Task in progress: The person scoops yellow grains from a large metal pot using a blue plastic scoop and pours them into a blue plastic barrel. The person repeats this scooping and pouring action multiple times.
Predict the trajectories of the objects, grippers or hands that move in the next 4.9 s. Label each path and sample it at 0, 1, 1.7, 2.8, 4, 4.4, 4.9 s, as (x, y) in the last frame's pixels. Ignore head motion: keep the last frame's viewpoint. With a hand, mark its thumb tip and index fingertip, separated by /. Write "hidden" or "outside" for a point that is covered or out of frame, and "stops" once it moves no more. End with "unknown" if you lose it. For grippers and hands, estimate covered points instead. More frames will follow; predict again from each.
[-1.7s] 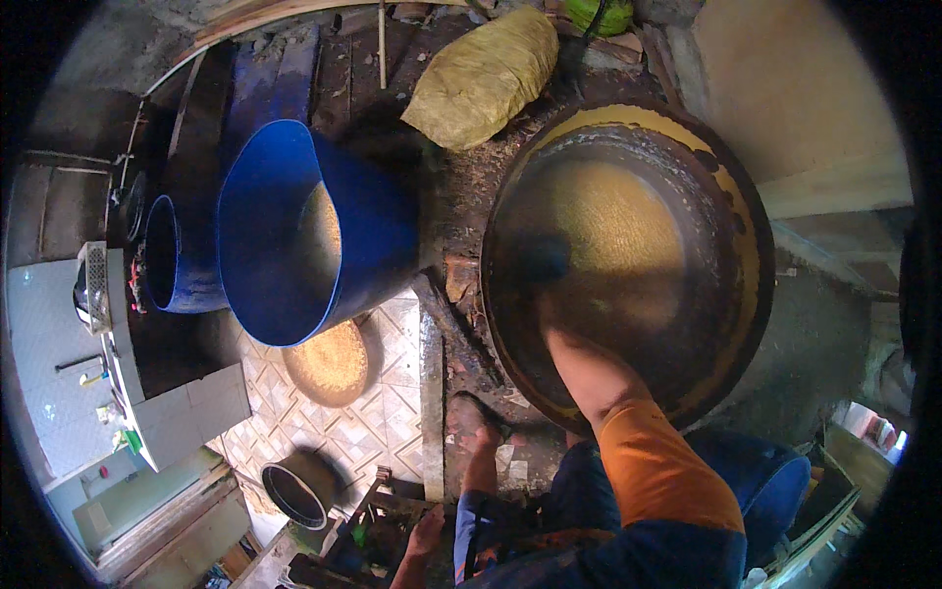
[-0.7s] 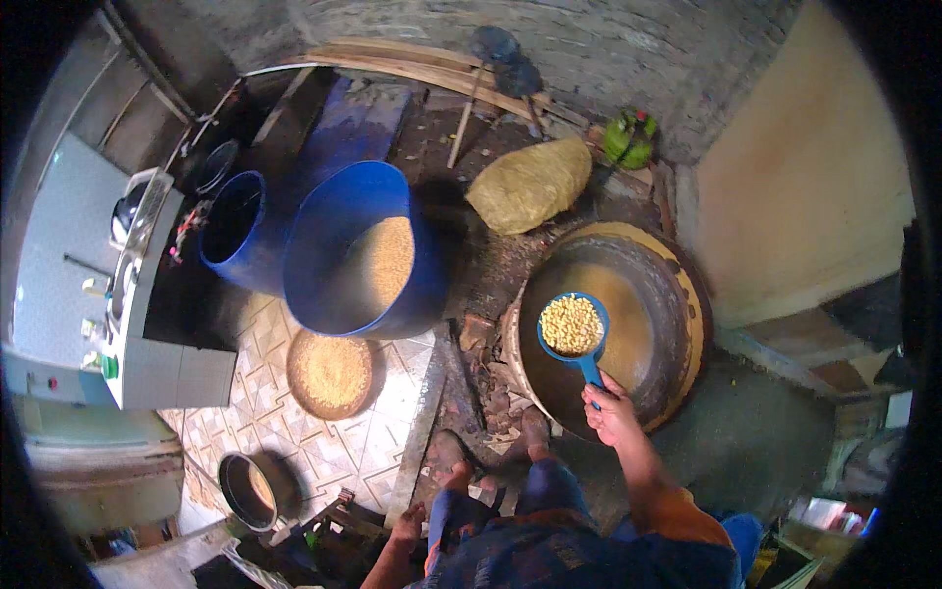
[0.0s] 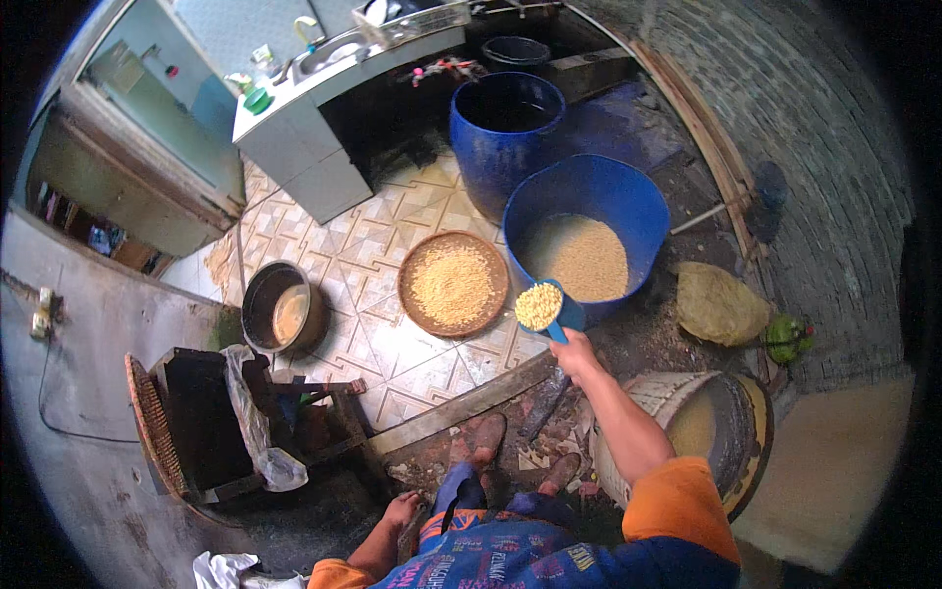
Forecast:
blue plastic scoop: (549, 309) (539, 199) (671, 473) (671, 433) (701, 444) (652, 400) (526, 279)
left hand: (417, 496)/(417, 492) (417, 491)/(418, 489) (462, 467)/(459, 461) (487, 491)/(477, 486) (475, 478)/(480, 468) (454, 464)/(454, 459) (412, 497)/(413, 494)
right hand: (553, 345)/(553, 338) (534, 270)/(544, 236) (654, 472)/(653, 470) (649, 430)/(645, 430) (683, 487)/(684, 487) (649, 454)/(649, 441) (525, 312)/(529, 303)

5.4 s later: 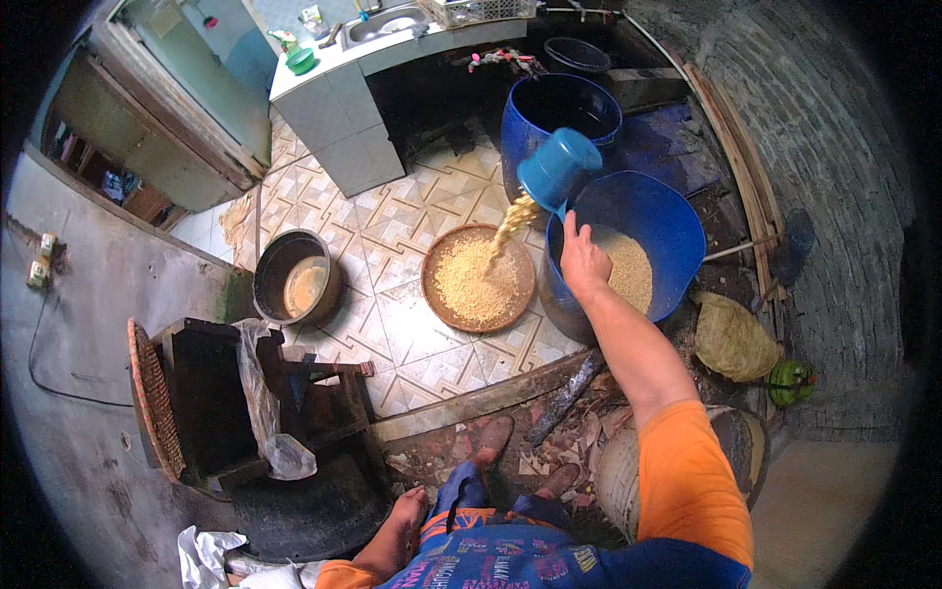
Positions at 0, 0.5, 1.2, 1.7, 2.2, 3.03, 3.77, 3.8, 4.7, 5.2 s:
blue plastic scoop: (559, 171) (679, 305) (680, 508) (648, 507) (613, 463) (711, 456) (615, 363) (607, 353) (592, 185) (745, 427)
left hand: (422, 490)/(426, 487) (427, 477)/(429, 472) (503, 463)/(492, 461) (476, 494)/(469, 489) (470, 489)/(473, 481) (471, 490)/(471, 479) (437, 484)/(435, 477) (433, 485)/(432, 479) (425, 477)/(424, 473) (441, 464)/(446, 463)
right hand: (576, 244)/(576, 215) (651, 378)/(665, 352) (654, 519)/(662, 518) (622, 511)/(627, 511) (593, 457)/(588, 458) (694, 484)/(692, 485) (619, 408)/(618, 402) (609, 398)/(609, 392) (602, 275)/(604, 236) (709, 456)/(720, 448)

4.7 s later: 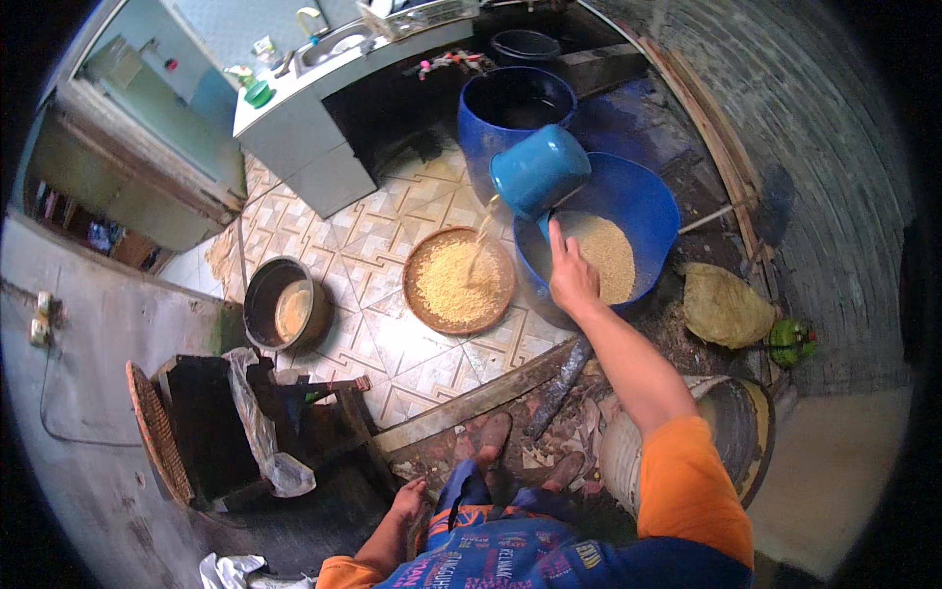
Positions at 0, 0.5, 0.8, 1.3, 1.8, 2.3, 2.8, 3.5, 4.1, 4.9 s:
blue plastic scoop: (539, 174) (741, 396) (673, 492) (632, 499) (666, 448) (644, 417) (698, 443) (597, 348) (521, 219) (716, 341)
left hand: (424, 482)/(424, 478) (438, 468)/(443, 466) (469, 455)/(464, 447) (454, 475)/(451, 469) (466, 475)/(463, 469) (454, 478)/(452, 471) (470, 473)/(470, 472) (431, 476)/(433, 472) (415, 500)/(418, 496) (424, 472)/(425, 470)
right hand: (562, 263)/(558, 224) (705, 431)/(717, 421) (665, 485)/(663, 484) (633, 479)/(629, 476) (638, 443)/(644, 443) (632, 427)/(634, 426) (685, 478)/(684, 479) (604, 391)/(603, 388) (535, 275)/(536, 253) (679, 398)/(699, 379)

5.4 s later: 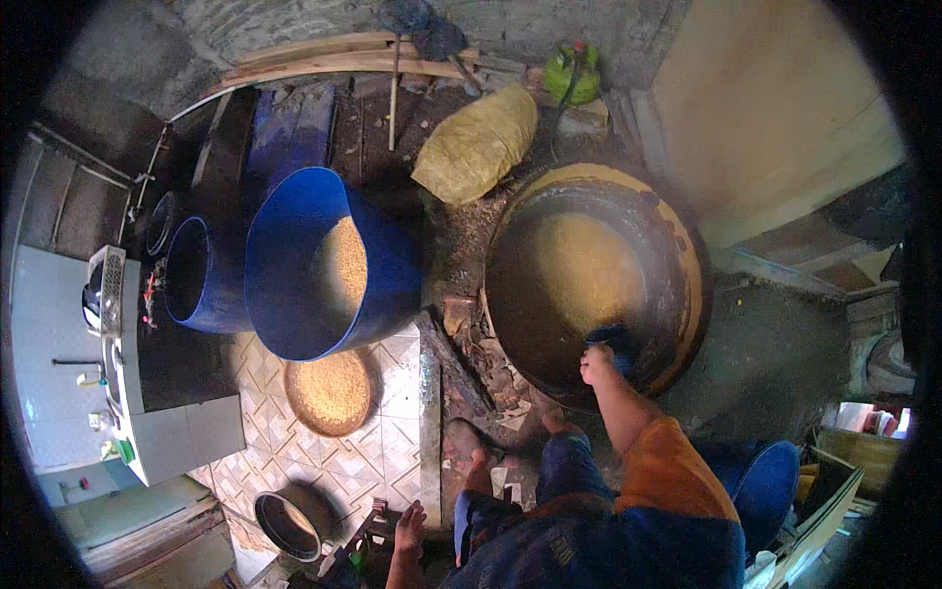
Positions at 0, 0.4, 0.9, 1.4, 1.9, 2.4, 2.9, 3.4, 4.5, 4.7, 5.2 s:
blue plastic scoop: (609, 343) (610, 348) (603, 271) (528, 274) (528, 323) (523, 328) (322, 405) (254, 388) (459, 239) (601, 242) (620, 311)
left hand: (417, 512)/(416, 502) (444, 526)/(443, 517) (459, 520)/(456, 513) (460, 539)/(454, 523) (450, 534)/(450, 526) (439, 517)/(440, 510) (447, 542)/(450, 536) (460, 559)/(463, 552) (436, 534)/(439, 528) (438, 523)/(439, 516) (449, 532)/(447, 526)
right hand: (589, 348)/(586, 347) (573, 342)/(579, 340) (570, 294)/(576, 285) (522, 299)/(526, 290) (551, 357)/(550, 353) (567, 385)/(564, 375) (365, 423)/(367, 418) (281, 409)/(279, 397) (487, 337)/(493, 300) (600, 303)/(603, 278) (613, 356)/(617, 355)

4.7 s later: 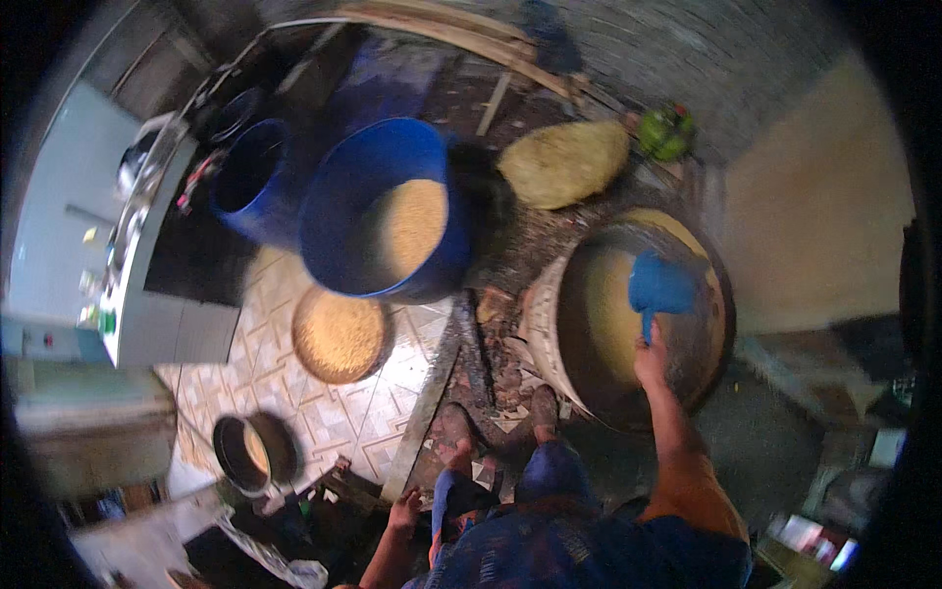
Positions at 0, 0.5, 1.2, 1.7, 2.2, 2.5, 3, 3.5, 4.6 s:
blue plastic scoop: (661, 286) (637, 358) (605, 319) (576, 286) (621, 290) (611, 307) (385, 334) (277, 286) (653, 304)
left hand: (417, 495)/(417, 489) (424, 507)/(421, 500) (440, 496)/(437, 491) (431, 508)/(429, 499) (443, 497)/(441, 491) (434, 491)/(433, 484) (418, 514)/(420, 508) (424, 530)/(427, 524) (407, 495)/(414, 490)
right hand: (643, 336)/(652, 316) (618, 395)/(621, 395) (556, 374)/(555, 379) (560, 296)/(561, 298) (631, 334)/(631, 334) (632, 371)/(627, 359) (424, 364)/(424, 361) (315, 317)/(308, 302) (632, 334)/(636, 326)

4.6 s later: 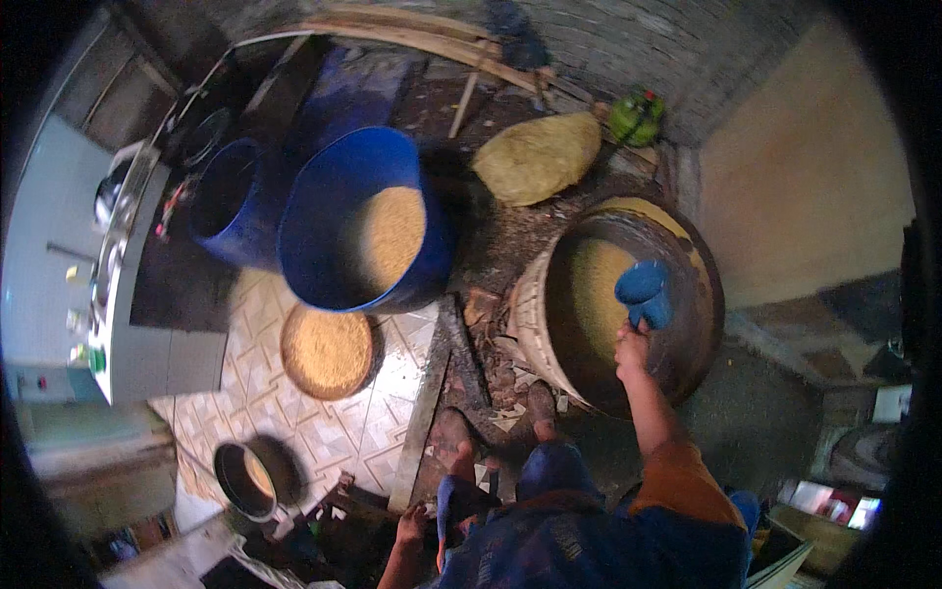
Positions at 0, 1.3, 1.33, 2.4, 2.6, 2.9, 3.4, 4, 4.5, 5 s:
blue plastic scoop: (643, 293) (570, 305) (563, 305) (546, 302) (435, 325) (335, 331) (215, 307) (367, 281) (690, 310) (697, 326)
left hand: (416, 504)/(422, 498) (430, 511)/(431, 499) (429, 511)/(430, 500) (427, 500)/(425, 491) (419, 505)/(421, 498) (421, 525)/(425, 519) (424, 531)/(429, 526) (406, 453)/(410, 456) (541, 348)/(513, 347) (531, 334)/(517, 334)
right hand: (625, 324)/(628, 316) (552, 332)/(553, 332) (551, 331)/(551, 331) (586, 368)/(578, 346) (485, 371)/(478, 353) (361, 359)/(360, 348) (273, 335)/(252, 317) (410, 365)/(408, 325) (675, 381)/(690, 353) (693, 375)/(700, 353)

